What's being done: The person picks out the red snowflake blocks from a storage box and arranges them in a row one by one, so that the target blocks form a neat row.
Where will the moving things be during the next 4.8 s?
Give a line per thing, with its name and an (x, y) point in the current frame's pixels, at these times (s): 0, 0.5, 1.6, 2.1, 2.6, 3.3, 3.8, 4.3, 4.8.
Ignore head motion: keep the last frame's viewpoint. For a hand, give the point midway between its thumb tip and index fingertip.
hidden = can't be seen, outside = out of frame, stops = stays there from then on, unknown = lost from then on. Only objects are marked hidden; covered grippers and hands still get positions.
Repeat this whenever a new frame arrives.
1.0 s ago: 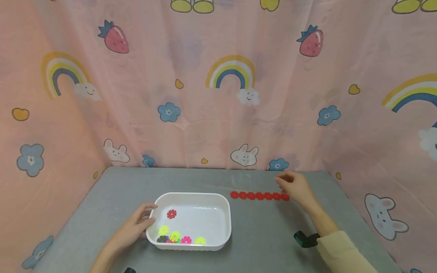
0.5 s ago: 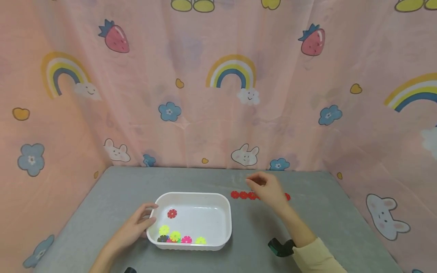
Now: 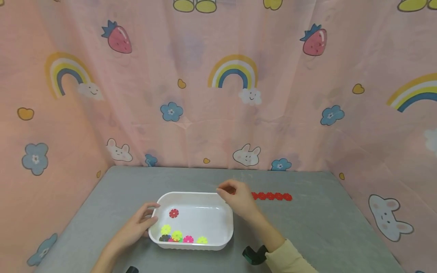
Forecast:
red snowflake block: (174, 213) (174, 213) (174, 213) (174, 214) (175, 217) (176, 218) (178, 215) (191, 213) (218, 210)
right hand: (224, 189) (199, 201) (181, 214) (182, 215) (183, 218) (185, 218) (185, 215) (200, 212) (226, 208)

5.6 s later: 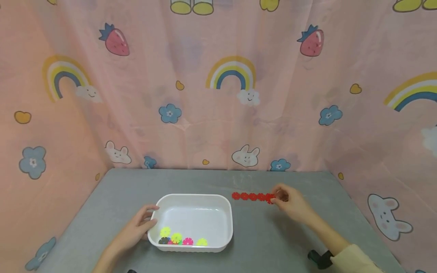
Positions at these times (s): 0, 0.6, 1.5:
red snowflake block: (270, 199) (292, 194) (298, 197)
right hand: (276, 197) (298, 191) (303, 194)

